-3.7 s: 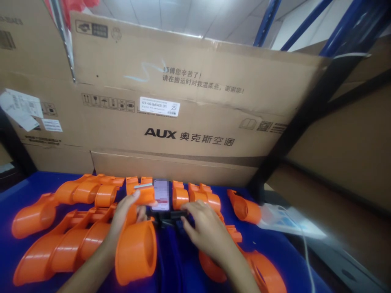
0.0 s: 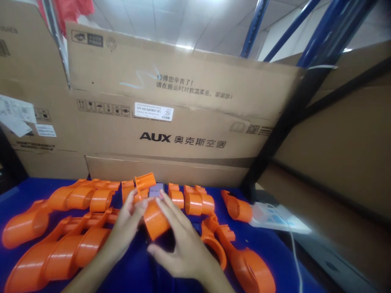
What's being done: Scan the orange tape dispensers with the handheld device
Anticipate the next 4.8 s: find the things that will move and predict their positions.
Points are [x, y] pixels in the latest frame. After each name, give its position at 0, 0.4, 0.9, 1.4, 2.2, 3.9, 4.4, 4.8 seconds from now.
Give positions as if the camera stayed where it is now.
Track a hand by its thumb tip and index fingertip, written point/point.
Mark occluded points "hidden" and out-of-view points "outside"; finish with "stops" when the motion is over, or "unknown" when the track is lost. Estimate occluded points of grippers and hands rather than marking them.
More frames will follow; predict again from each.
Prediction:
orange tape dispenser: [153, 212] [187, 210] [228, 208] [219, 212] stops
orange tape dispenser: [238, 208] [238, 208] [235, 204] [232, 200] [238, 200] [154, 256] [151, 247] [150, 253]
orange tape dispenser: [212, 247] [212, 247] [212, 247] [212, 247] [212, 247] [212, 247] [212, 247] [205, 252]
orange tape dispenser: [248, 266] [248, 266] [248, 266] [248, 266] [248, 266] [257, 268] [256, 274] [256, 274]
left hand: [145, 199]/[143, 188] [148, 200]/[155, 196] [161, 214]/[162, 219] [164, 220]/[165, 226] [163, 220]/[164, 225] [153, 209]/[156, 197] [150, 203]/[151, 196] [152, 206]/[152, 193]
right hand: [157, 242]/[160, 199] [201, 202]/[202, 183] [229, 199]/[229, 195] [232, 201]/[237, 202] [236, 192]/[244, 193] [239, 229]/[243, 222] [197, 224]/[192, 217] [201, 262]/[208, 238]

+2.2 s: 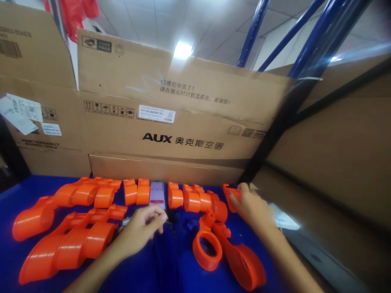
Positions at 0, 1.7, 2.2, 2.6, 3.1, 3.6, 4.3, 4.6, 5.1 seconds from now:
orange tape dispenser: [234, 198] [157, 246] [155, 238] [154, 243] [154, 243] [154, 245] [154, 243] [157, 242] [160, 238]
orange tape dispenser: [207, 243] [207, 243] [207, 243] [204, 242] [228, 246] [225, 244] [215, 237] stops
orange tape dispenser: [243, 260] [250, 256] [247, 250] stops
left hand: [166, 215]/[166, 219] [157, 204]/[158, 195] [153, 199]/[154, 193] [156, 201]/[155, 190] [157, 202]/[155, 191] [157, 203]/[154, 191] [157, 202]/[156, 192] stops
right hand: [232, 191]/[239, 191] [234, 223]/[238, 217] [197, 218]/[192, 212] [200, 253]/[206, 232] [238, 251]/[237, 234] [231, 249]/[233, 235] [225, 247]/[228, 231] [177, 217]/[174, 212] [168, 207]/[173, 218]

